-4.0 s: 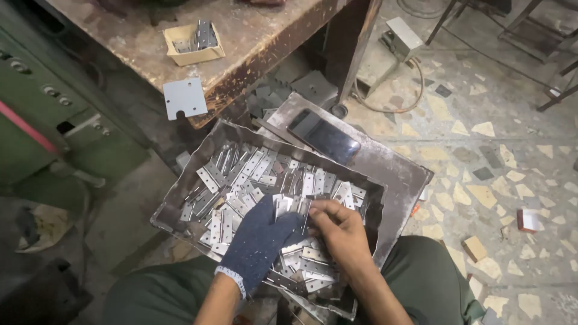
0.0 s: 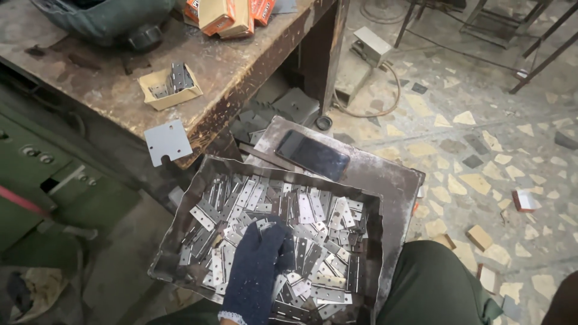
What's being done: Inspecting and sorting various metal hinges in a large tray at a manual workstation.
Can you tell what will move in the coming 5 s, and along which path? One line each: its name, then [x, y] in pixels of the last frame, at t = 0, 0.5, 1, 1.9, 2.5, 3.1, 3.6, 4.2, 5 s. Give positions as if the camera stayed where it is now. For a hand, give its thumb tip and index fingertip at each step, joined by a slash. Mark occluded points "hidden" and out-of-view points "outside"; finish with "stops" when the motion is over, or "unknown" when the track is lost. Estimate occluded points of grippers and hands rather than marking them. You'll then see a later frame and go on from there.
small handful of steel hinges: hidden [267, 225] [261, 227] [264, 233] [264, 232] [268, 233] [260, 231] stops
steel butt hinge: hidden hidden hidden [285, 226] [290, 226] [298, 220] [286, 226] [296, 223] [288, 229]
left hand: [279, 229]/[284, 234] [277, 230]/[284, 234] [263, 234]/[271, 216] [280, 234]/[290, 231] [280, 237]/[291, 227] [277, 236]/[288, 228] [275, 231]/[284, 225] [282, 237]/[290, 233] [291, 242]/[292, 235]

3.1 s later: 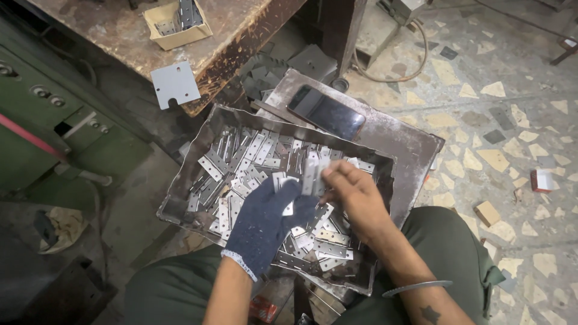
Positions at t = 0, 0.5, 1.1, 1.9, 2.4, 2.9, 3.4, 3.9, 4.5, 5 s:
steel butt hinge: [313, 177] [301, 180] [312, 178] [303, 183] [312, 185] [308, 187] [310, 189] [308, 191] [313, 190] [317, 175]
left hand: [292, 188]/[303, 182] [290, 183]/[299, 179] [297, 188]/[305, 187] [305, 195]/[307, 189] [305, 189]/[304, 188] [300, 189]/[299, 192] [302, 190]/[308, 183] [316, 201]/[306, 185] [302, 190]/[306, 183] [295, 185]/[299, 177]
right hand: [325, 174]/[317, 178] [320, 180]/[312, 175] [320, 180]/[314, 180] [319, 183]/[309, 178] [320, 185]/[310, 177] [321, 181]/[312, 177] [321, 184]/[312, 177] [320, 191]/[312, 179] [317, 182]/[314, 180] [328, 175]/[322, 159]

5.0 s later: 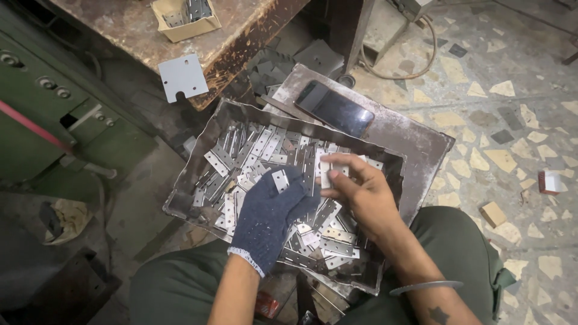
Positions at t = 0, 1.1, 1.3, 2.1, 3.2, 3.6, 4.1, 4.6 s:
small handful of steel hinges: [281, 181] [288, 186] [289, 187] [288, 183] [312, 183] stops
left hand: [300, 182]/[304, 174] [316, 194]/[312, 183] [316, 194]/[312, 185] [304, 189]/[306, 179] [310, 192]/[310, 180] [315, 193]/[309, 181] [318, 197]/[309, 181] [305, 195]/[309, 181]
right hand: [333, 172]/[327, 156] [319, 189]/[314, 180] [318, 189]/[314, 181] [328, 177]/[320, 180] [319, 189]/[315, 182] [319, 188]/[314, 181] [321, 189]/[315, 183] [329, 189]/[320, 183]

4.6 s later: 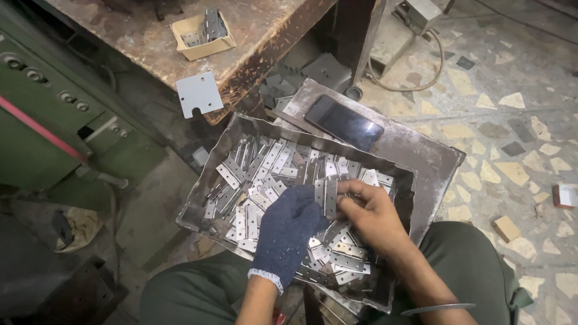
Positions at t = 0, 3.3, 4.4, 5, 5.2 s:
stack of steel hinges: [213, 25] [200, 12] [282, 211] stops
left hand: [316, 207]/[319, 194] [217, 31]/[207, 33] [301, 238]/[308, 216] [294, 219]/[302, 209] [304, 216]/[310, 209]
right hand: [339, 201]/[330, 195] [328, 210]/[315, 208] [285, 248]/[279, 185] [320, 204]/[311, 196] [320, 206]/[319, 197]

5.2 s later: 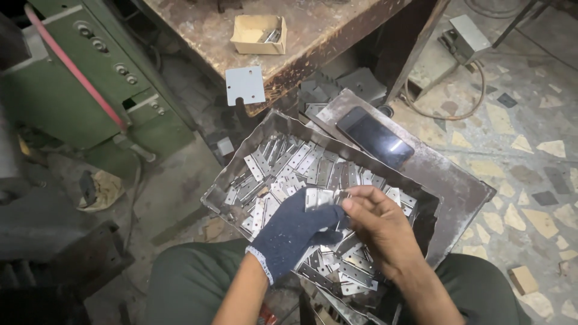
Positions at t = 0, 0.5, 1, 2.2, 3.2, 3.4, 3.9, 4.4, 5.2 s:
stack of steel hinges: [319, 200] [318, 203] [318, 203] [286, 186] [281, 184] [282, 185] [284, 185] [278, 181] [277, 177]
steel butt hinge: [341, 199] [336, 198] [337, 201] [355, 201] hidden hidden hidden hidden hidden
left hand: [335, 209]/[340, 205] [336, 214]/[341, 209] [341, 213]/[338, 201] [294, 191]/[301, 181] [283, 183]/[293, 174] [287, 186]/[296, 178] [295, 201]/[293, 186] [281, 184]/[289, 173] [278, 185]/[282, 170]
right hand: [348, 204]/[347, 196] [347, 203]/[346, 195] [347, 207]/[344, 190] [358, 201]/[356, 181] [317, 265]/[318, 257] [313, 270]/[313, 260] [312, 272]/[314, 266] [328, 266]/[329, 260] [327, 221]/[322, 199]

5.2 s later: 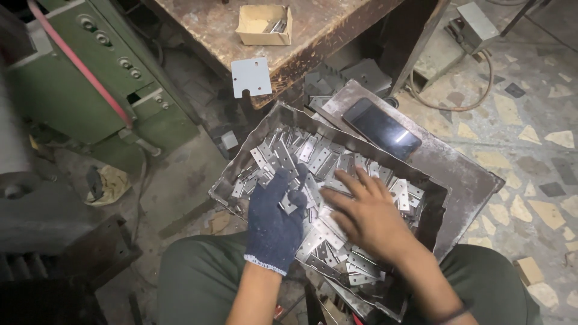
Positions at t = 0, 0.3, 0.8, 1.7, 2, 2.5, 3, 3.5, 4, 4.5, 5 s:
stack of steel hinges: [281, 169] [278, 165] [275, 168] [278, 170] [278, 171] [309, 184] [321, 189] [315, 185] [327, 193] [322, 185] [318, 182]
steel butt hinge: hidden hidden hidden hidden hidden [332, 179] [339, 184] [360, 173] hidden hidden hidden
left hand: [282, 176]/[286, 162] [289, 188]/[286, 170] [280, 183]/[280, 160] [295, 185]/[290, 173] [301, 187]/[291, 174] [315, 211]/[328, 187] [341, 195]/[350, 190] [324, 211]/[323, 190] [351, 216]/[350, 194] [339, 189]/[342, 186] [318, 212]/[335, 190]
right hand: [331, 213]/[327, 191] [300, 218]/[298, 182] [293, 211]/[283, 179] [307, 189]/[290, 156] [301, 185]/[282, 145] [343, 176]/[331, 171] [347, 184]/[342, 169] [369, 173]/[363, 156] [356, 180]/[350, 181] [350, 183]/[341, 179] [368, 176]/[364, 160]

